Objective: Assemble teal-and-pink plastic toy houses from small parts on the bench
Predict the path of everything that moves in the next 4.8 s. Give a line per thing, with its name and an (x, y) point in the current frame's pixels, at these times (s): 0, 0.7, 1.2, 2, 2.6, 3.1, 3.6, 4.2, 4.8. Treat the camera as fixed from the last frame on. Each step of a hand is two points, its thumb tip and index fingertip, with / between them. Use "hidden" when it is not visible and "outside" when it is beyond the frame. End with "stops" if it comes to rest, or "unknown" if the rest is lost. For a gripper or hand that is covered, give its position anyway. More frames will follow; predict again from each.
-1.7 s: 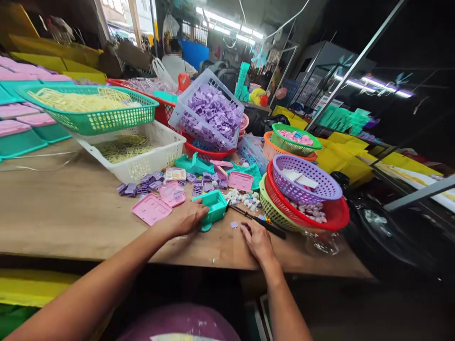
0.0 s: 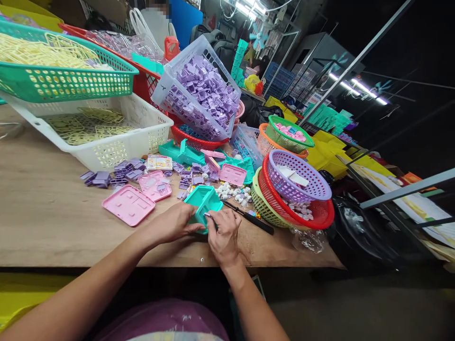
teal toy house body: (203, 205) (201, 205) (202, 203) (203, 204) (186, 203) (189, 203) (182, 203) (182, 203) (183, 199)
left hand: (205, 226)/(190, 225) (204, 225)/(192, 226) (203, 224)/(191, 225) (203, 225)/(192, 226) (187, 226)/(179, 226) (185, 223)/(188, 214) (164, 179)/(166, 177) (185, 178)/(183, 177) (186, 204)/(180, 205)
right hand: (209, 218)/(206, 217) (212, 216)/(213, 217) (208, 212)/(209, 214) (207, 217)/(204, 218) (193, 228)/(190, 221) (207, 201)/(201, 195) (220, 219)/(216, 216) (235, 195)/(229, 189) (222, 196)/(220, 187)

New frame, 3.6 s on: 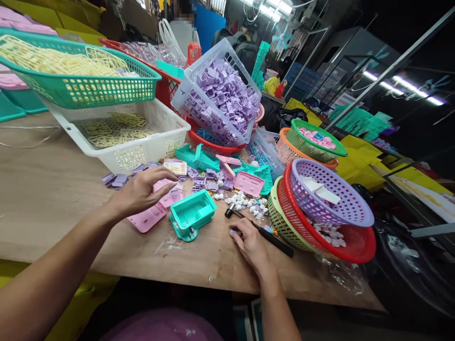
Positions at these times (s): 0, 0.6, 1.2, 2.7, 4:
teal toy house body: (193, 214) (193, 214) (194, 209) (187, 235) (190, 232)
small white figurine: hidden hidden (235, 202) (200, 227) (200, 226)
left hand: (177, 186)/(179, 184) (198, 186)/(196, 184) (197, 213)/(191, 214) (202, 225)/(191, 221) (202, 226)/(192, 223)
right hand: (232, 232)/(228, 228) (250, 205)/(243, 198) (235, 208)/(234, 198) (233, 196)/(228, 196) (229, 216)/(230, 212)

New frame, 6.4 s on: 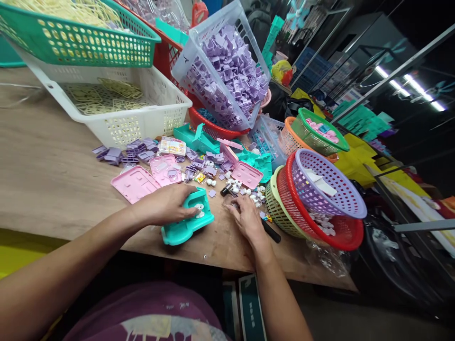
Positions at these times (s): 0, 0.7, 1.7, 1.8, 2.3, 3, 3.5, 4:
teal toy house body: (188, 216) (188, 218) (191, 221) (191, 222) (191, 222) (191, 224) (192, 227) (196, 209)
clear plastic window pane: (230, 202) (230, 203) (218, 210) (217, 211) (218, 213) (213, 217) (205, 225) hidden
left hand: (199, 209)/(191, 206) (202, 213)/(192, 209) (201, 214)/(197, 209) (201, 215)/(197, 209) (201, 216)/(197, 208) (204, 222)/(198, 213) (203, 240)/(200, 220) (197, 220)/(194, 229)
right hand: (227, 206)/(231, 203) (231, 207)/(233, 202) (222, 210)/(219, 205) (222, 211)/(220, 206) (222, 214)/(218, 208) (215, 219)/(212, 205) (208, 236)/(208, 210) (201, 232)/(208, 217)

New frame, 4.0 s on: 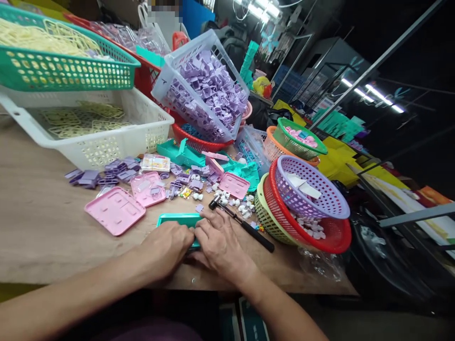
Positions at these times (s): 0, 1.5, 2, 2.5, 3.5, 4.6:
clear plastic window pane: hidden hidden hidden hidden (193, 211) (198, 225)
small purple door piece: hidden hidden hidden hidden (210, 223) (192, 257)
left hand: (183, 241)/(180, 250) (185, 188)/(191, 187) (154, 252)/(176, 239) (160, 247)/(166, 249) (182, 247)/(180, 241) (182, 261)/(182, 258)
right hand: (188, 253)/(194, 236) (195, 188)/(192, 180) (207, 194)/(209, 187) (205, 197)/(207, 189) (204, 235)/(208, 221) (195, 261)/(193, 247)

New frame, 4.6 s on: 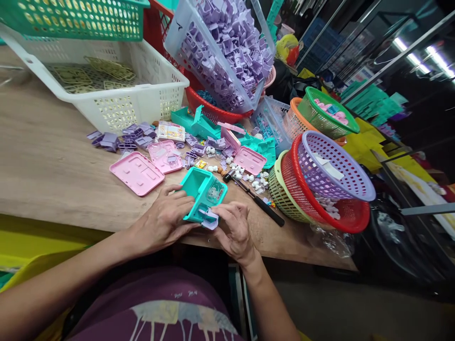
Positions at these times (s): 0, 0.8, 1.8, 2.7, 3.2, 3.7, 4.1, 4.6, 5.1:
teal toy house body: (203, 195) (202, 199) (201, 197) (208, 197) (208, 198) stops
left hand: (201, 222)/(200, 220) (190, 223)/(198, 223) (191, 225)/(199, 225) (216, 215)/(206, 222) (219, 225)/(200, 222) (217, 229)/(199, 224) (214, 215)/(199, 221) (214, 219)/(199, 224) (212, 221)/(201, 223)
right hand: (212, 224)/(211, 211) (213, 227)/(214, 213) (211, 223)/(210, 210) (214, 226)/(219, 215) (217, 226)/(214, 220) unknown

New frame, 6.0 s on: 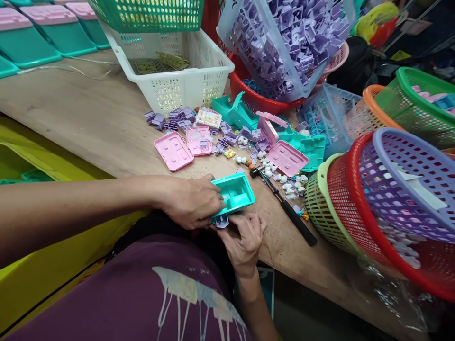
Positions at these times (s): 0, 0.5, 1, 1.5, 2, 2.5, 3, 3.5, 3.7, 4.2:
teal toy house body: (235, 197) (238, 201) (224, 195) (222, 195) (224, 184) (219, 185) (241, 190) (249, 188) (249, 189) (249, 185)
small purple door piece: (222, 221) (222, 222) (210, 215) (211, 215) (212, 201) (206, 200) (228, 202) (234, 198) (235, 199) (244, 179)
right hand: (217, 222)/(226, 223) (225, 225)/(241, 216) (213, 221)/(220, 202) (214, 220)/(221, 203) (212, 209)/(223, 194) (259, 187)/(275, 175) (280, 208)/(287, 198) (305, 214)/(302, 200) (303, 218)/(298, 212) (294, 212)/(292, 213)

